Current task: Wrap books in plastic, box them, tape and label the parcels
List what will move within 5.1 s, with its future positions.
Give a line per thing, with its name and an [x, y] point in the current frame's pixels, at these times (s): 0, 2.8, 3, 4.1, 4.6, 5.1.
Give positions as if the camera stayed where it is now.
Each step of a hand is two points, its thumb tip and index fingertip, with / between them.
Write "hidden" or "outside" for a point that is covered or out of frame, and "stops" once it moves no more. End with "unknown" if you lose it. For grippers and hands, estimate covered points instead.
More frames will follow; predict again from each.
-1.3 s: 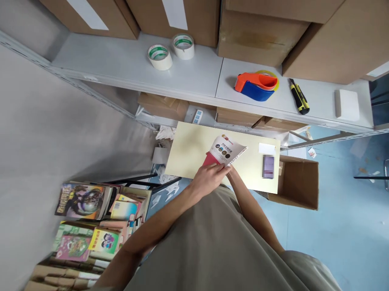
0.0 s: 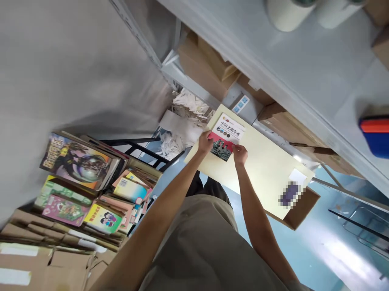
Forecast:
translucent plastic wrap sheet: hidden [177, 127] [175, 127] [188, 144] [223, 169] [266, 182]
left hand: [211, 139]/[213, 132] [183, 134]/[184, 138] unknown
right hand: [233, 146]/[235, 147] [183, 125]/[185, 124] [182, 123]/[184, 123] [198, 119]/[203, 110] [242, 160]/[251, 168] [294, 182]/[299, 188]

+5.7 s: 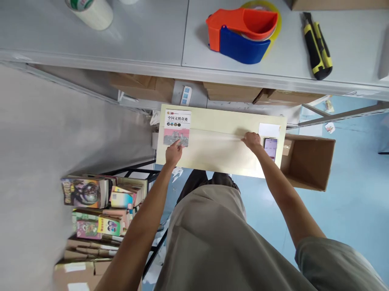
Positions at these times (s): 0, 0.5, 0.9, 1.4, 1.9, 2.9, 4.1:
pink and white book: [177, 129] [177, 129] [177, 129] [182, 128] [184, 118] [224, 150] [219, 146]
translucent plastic wrap sheet: [216, 149] [204, 149] [203, 148] [210, 149] [216, 150] [243, 151] [228, 144]
left hand: [181, 145]/[182, 140] [176, 143]/[176, 135] [169, 136]/[173, 130] [173, 121]/[171, 119] [178, 108]/[176, 107] [216, 142]/[212, 142] [207, 140]/[208, 140]
right hand: [243, 139]/[245, 140] [217, 140]/[217, 138] [187, 149]/[187, 155] [187, 148]/[188, 155] [187, 148]/[187, 154] [232, 156]/[231, 157] [221, 157]/[220, 158]

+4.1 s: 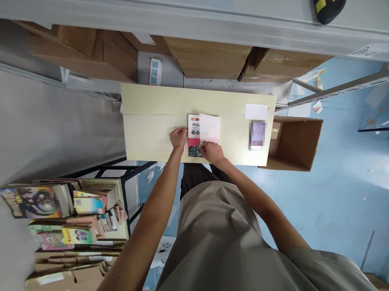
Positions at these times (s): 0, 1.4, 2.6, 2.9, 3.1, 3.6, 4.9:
pink and white book: [201, 135] [204, 135] [175, 138] [169, 136] [172, 137] stops
translucent plastic wrap sheet: [210, 132] [204, 137] [175, 138] [170, 136] stops
yellow and black utility knife: [328, 6] [328, 6] [328, 6] [328, 6] [328, 6] [328, 6] outside
right hand: [202, 147]/[202, 149] [211, 124]/[218, 132] [174, 125]/[174, 117] [163, 121]/[162, 116] [165, 120]/[163, 117] [175, 141]/[168, 135] outside

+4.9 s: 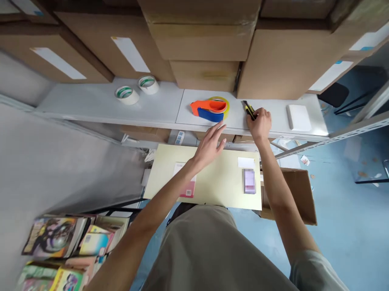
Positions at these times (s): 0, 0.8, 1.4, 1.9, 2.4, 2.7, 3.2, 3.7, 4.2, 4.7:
yellow and black utility knife: [250, 111] [188, 182] [176, 172] [176, 171] [175, 174] [171, 181] [177, 184] [184, 187] [228, 137] [244, 111]
left hand: [223, 141]/[228, 126] [170, 189]/[174, 178] [166, 179]/[173, 169] [167, 180]/[174, 169] [167, 180]/[174, 170] [167, 179]/[174, 169] [167, 178]/[175, 169] [168, 182]/[174, 174] [202, 156]/[206, 150] [226, 134]/[233, 127]
right hand: [251, 116]/[253, 114] [185, 187]/[188, 180] [173, 176]/[178, 168] [173, 177]/[177, 168] [173, 180]/[176, 172] [172, 188]/[174, 180] [166, 209]/[167, 206] [184, 194]/[186, 186] [224, 147]/[230, 137] [245, 117]/[245, 111]

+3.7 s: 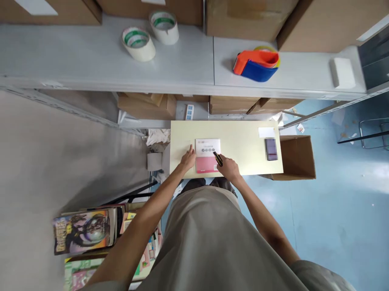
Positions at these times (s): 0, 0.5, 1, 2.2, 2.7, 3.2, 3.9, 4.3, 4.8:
pink and white book: [208, 155] [208, 155] [208, 155] [212, 154] [214, 149] [237, 125] [239, 134] [239, 141] [240, 142]
translucent plastic wrap sheet: [208, 155] [208, 155] [208, 155] [212, 154] [213, 148] [237, 125] [239, 134] [239, 140] [241, 140]
yellow and black utility knife: [218, 159] [285, 94] [292, 65] [294, 70] stops
left hand: [193, 158]/[196, 150] [249, 121]/[251, 114] [284, 90]/[289, 82] [203, 159]/[199, 155] [207, 153]/[206, 150] [215, 134]/[217, 134] [232, 148]/[232, 146] [229, 143]/[220, 134] [224, 140]/[222, 139]
right hand: [221, 165]/[218, 158] [276, 107]/[282, 95] [289, 74]/[287, 66] [221, 153]/[222, 154] [216, 146]/[217, 147] [249, 129]/[242, 126] [234, 142]/[228, 146] [247, 133]/[237, 139] [251, 134]/[237, 140]

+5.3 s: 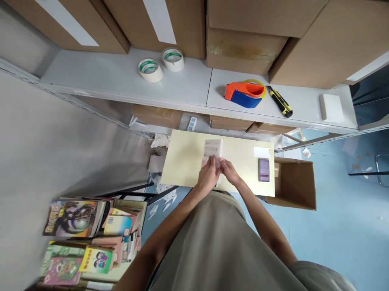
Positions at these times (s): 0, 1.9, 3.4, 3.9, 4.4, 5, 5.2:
pink and white book: [212, 157] hidden [184, 157] stops
translucent plastic wrap sheet: [212, 156] hidden [184, 157] stops
right hand: [220, 157]/[219, 167] [185, 162]/[192, 160] outside outside outside outside/[171, 285] outside/[193, 264]

